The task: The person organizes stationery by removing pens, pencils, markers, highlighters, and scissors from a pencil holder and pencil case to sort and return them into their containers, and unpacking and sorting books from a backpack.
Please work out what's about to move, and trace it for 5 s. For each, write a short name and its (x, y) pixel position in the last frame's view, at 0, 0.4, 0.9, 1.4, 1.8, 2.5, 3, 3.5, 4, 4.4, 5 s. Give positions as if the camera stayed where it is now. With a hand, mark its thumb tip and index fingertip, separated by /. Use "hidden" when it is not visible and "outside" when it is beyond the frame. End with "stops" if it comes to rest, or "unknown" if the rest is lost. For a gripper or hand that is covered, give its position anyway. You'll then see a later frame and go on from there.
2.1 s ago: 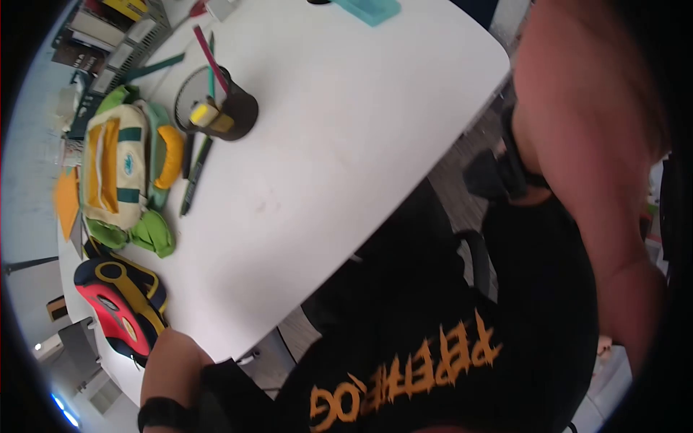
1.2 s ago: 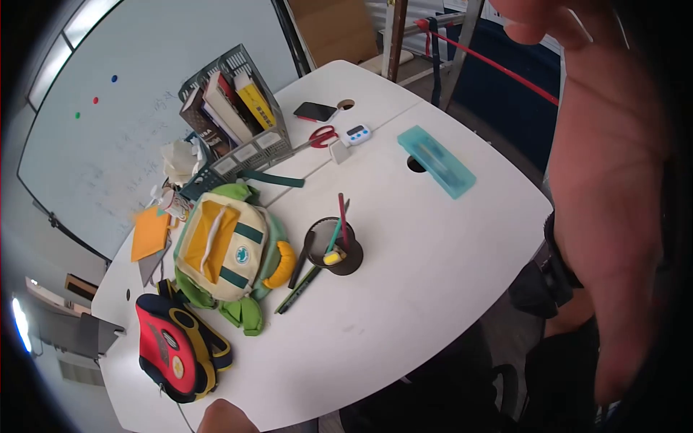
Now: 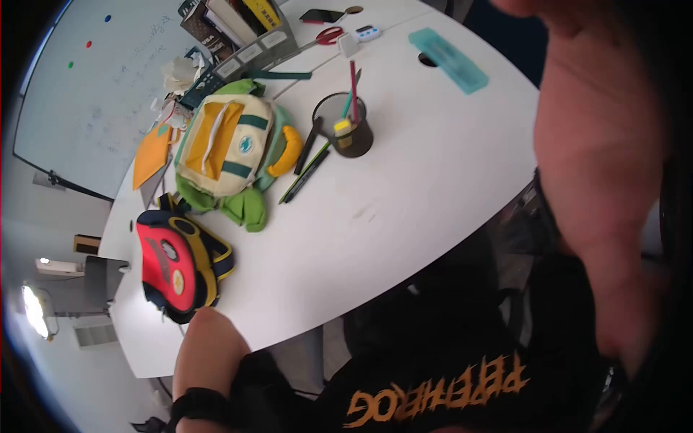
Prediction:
black mesh pen holder: (344, 126) (344, 126) (341, 130) (341, 139) (339, 145) stops
black marker: (307, 176) (307, 176) (317, 157) (265, 136) (308, 133) (322, 129) stops
green pencil: (303, 173) (303, 173) (303, 173) (303, 173) (303, 173) (298, 214) (317, 190) (299, 213) (286, 140) (285, 131) (323, 120)
right hand: (533, 215)/outside (394, 27)/(384, 15) (361, 90)/(351, 109) (356, 95)/(349, 117) (351, 104)/(347, 123) (352, 105)/(342, 118) (352, 104)/(346, 120) (351, 104)/(349, 120) (351, 102)/(349, 120) (350, 105)/(347, 123) (351, 107)/(343, 118)

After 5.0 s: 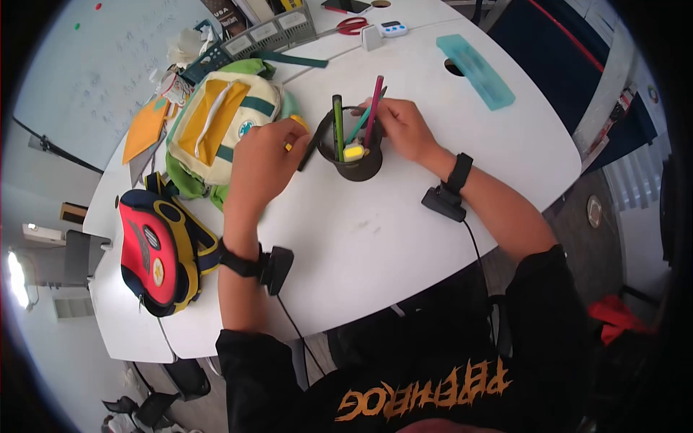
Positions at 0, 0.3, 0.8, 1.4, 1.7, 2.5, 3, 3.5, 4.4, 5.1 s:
black mesh pen holder: (352, 145) (350, 146) (350, 147) (351, 148) (350, 152) (400, 65) (409, 42) (416, 38) stops
black marker: (311, 147) (315, 154) (277, 92) (330, 121) (411, 16) (411, 16) (411, 16) (411, 16) (411, 16) hidden
left hand: (301, 143)/(302, 139) (315, 167)/(309, 161) (267, 100)/(251, 93) (317, 119)/(310, 113) (324, 131)/(319, 128) (307, 121)/(298, 108) (317, 141)/(306, 124) (311, 154)/(300, 137) (251, 157)/(240, 156) (203, 131)/(198, 131)
right hand: (371, 105)/(359, 116) (370, 105)/(368, 124) (368, 107)/(365, 126) (369, 105)/(367, 126) (376, 116)/(355, 116) (397, 82)/(426, 56) (392, 83)/(406, 51) (385, 89)/(391, 65) (379, 100)/(378, 82) (376, 98)/(375, 92)

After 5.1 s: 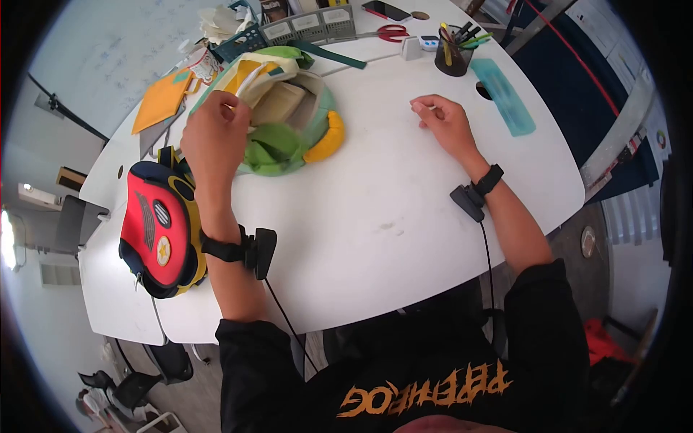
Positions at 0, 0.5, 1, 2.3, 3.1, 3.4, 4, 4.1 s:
green and cream backpack: (269, 114) (244, 107) (228, 114) (258, 118) stops
translucent plastic pouch: hidden hidden hidden (404, 154) (388, 167) (394, 166) (238, 114) (239, 113)
white coverless book: (279, 105) (279, 105) hidden (407, 145) (385, 159) (388, 156) (409, 142) (407, 141)
blue cartoon poetry book: hidden hidden hidden (373, 191) (443, 154) (447, 152) (364, 147) (361, 145)
left hand: (242, 110)/(235, 110) (206, 103)/(202, 104) (195, 109)/(194, 111) (369, 152)/(351, 145) (351, 173)/(344, 181) (358, 182)/(348, 172) (235, 155)/(211, 145) (253, 152)/(213, 143)
right hand: (414, 108)/(412, 102) (300, 101)/(296, 119) (250, 104)/(248, 108) (448, 189)/(433, 204) (420, 132)/(438, 123) (421, 121)/(430, 118) (439, 96)/(427, 104) (440, 95)/(427, 103)

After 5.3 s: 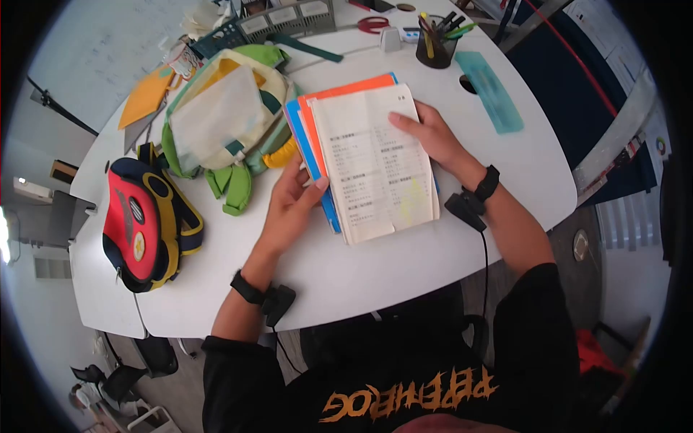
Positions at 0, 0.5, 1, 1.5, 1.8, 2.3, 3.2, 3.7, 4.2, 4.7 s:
white coverless book: (376, 162) (377, 164) (380, 156) (386, 160) (406, 165) (424, 158) (406, 167) (394, 188) (396, 194) (432, 165)
orange and blue book: (341, 152) (336, 154) (325, 157) (335, 162) (354, 168) (380, 169) (360, 182) (343, 207) (349, 206) (384, 176)
blue cartoon poetry book: (313, 165) (312, 172) (302, 167) (313, 173) (334, 178) (364, 179) (347, 197) (305, 220) (311, 214) (344, 181)
purple cartoon poetry book: hidden (285, 131) (279, 145) (293, 177) (309, 188) (333, 192) (322, 206) (282, 216) (290, 216) (309, 210)
left hand: (329, 182)/(314, 145) (333, 186)/(314, 152) (316, 172)/(296, 147) (306, 169)/(292, 151) (319, 175)/(313, 158) (308, 174)/(297, 151) (311, 183)/(289, 150) (265, 189)/(262, 159) (284, 190)/(269, 154) (299, 200)/(275, 157)
right hand: (389, 118)/(380, 110) (386, 127)/(381, 114) (388, 122)/(383, 108) (393, 125)/(385, 110) (409, 123)/(397, 105) (418, 114)/(411, 107) (399, 120)/(395, 112) (388, 143)/(382, 135) (383, 152)/(377, 138) (419, 125)/(413, 109)

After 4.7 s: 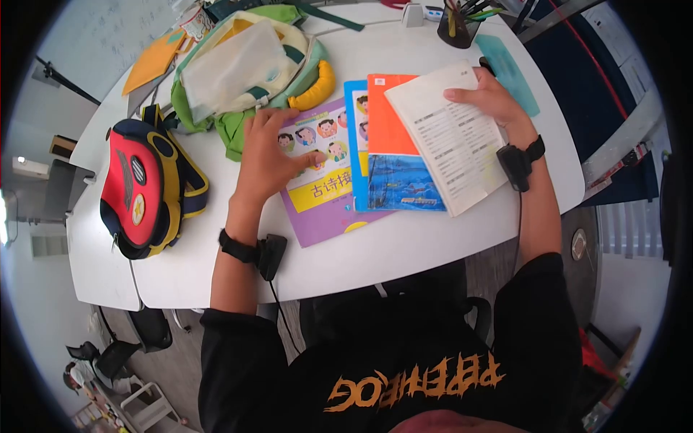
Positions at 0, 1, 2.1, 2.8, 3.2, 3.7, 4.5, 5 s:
white coverless book: (453, 136) (440, 146) (437, 149) (506, 136) (536, 161) (529, 149) (548, 166) (546, 159)
orange and blue book: (403, 145) (409, 174) (407, 177) (478, 148) stops
blue cartoon poetry book: (362, 146) (356, 169) (359, 171) (397, 162) stops
purple cartoon poetry book: (325, 173) (297, 175) stops
left hand: (317, 160)/(294, 115) (342, 193)/(355, 147) (358, 193)/(363, 148) (357, 196)/(361, 149) (358, 193)/(363, 148) (359, 195)/(363, 149) (357, 187)/(361, 148) (356, 184)/(360, 146)
right hand: (443, 95)/(437, 81) (428, 102)/(425, 87) (434, 113)/(425, 95) (514, 101)/(508, 86) (549, 129)/(544, 118) (542, 121)/(530, 116) (538, 150)/(554, 130) (537, 164)/(547, 142)

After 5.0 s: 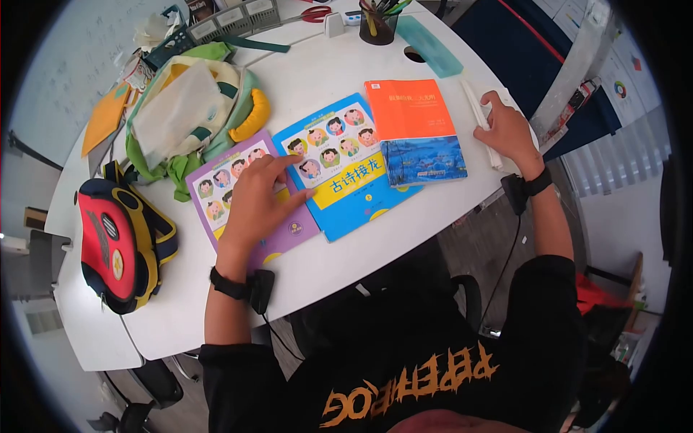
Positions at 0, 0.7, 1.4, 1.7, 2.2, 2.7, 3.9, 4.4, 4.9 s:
white coverless book: (487, 124) (432, 122) (423, 124) (421, 128) (389, 151) (337, 164) (359, 158) (381, 158) (372, 149)
orange and blue book: (415, 133) (415, 133) (388, 134) (389, 133) (364, 158) (294, 178) (361, 226) (383, 234) (333, 169)
blue cartoon poetry book: (344, 166) (344, 166) (344, 166) (344, 166) (344, 166) (344, 166) (318, 182) (345, 175) (326, 171)
purple cartoon poetry book: (251, 200) (251, 200) (251, 200) (251, 200) (251, 200) (251, 200) (265, 202) (293, 202) (313, 193)
left hand: (304, 196)/(299, 161) (306, 196)/(301, 159) (305, 196)/(297, 160) (304, 196)/(298, 159) (305, 196)/(296, 159) (285, 185)/(282, 164) (216, 172)/(199, 196) (240, 156)/(231, 170) (264, 151)/(267, 153)
right hand: (479, 132)/(484, 109) (407, 131)/(419, 119) (378, 139)/(381, 93) (383, 140)/(379, 94) (368, 169)/(364, 160) (324, 230)/(308, 204) (290, 125)/(326, 114) (314, 87)/(362, 100) (294, 63)/(331, 80)

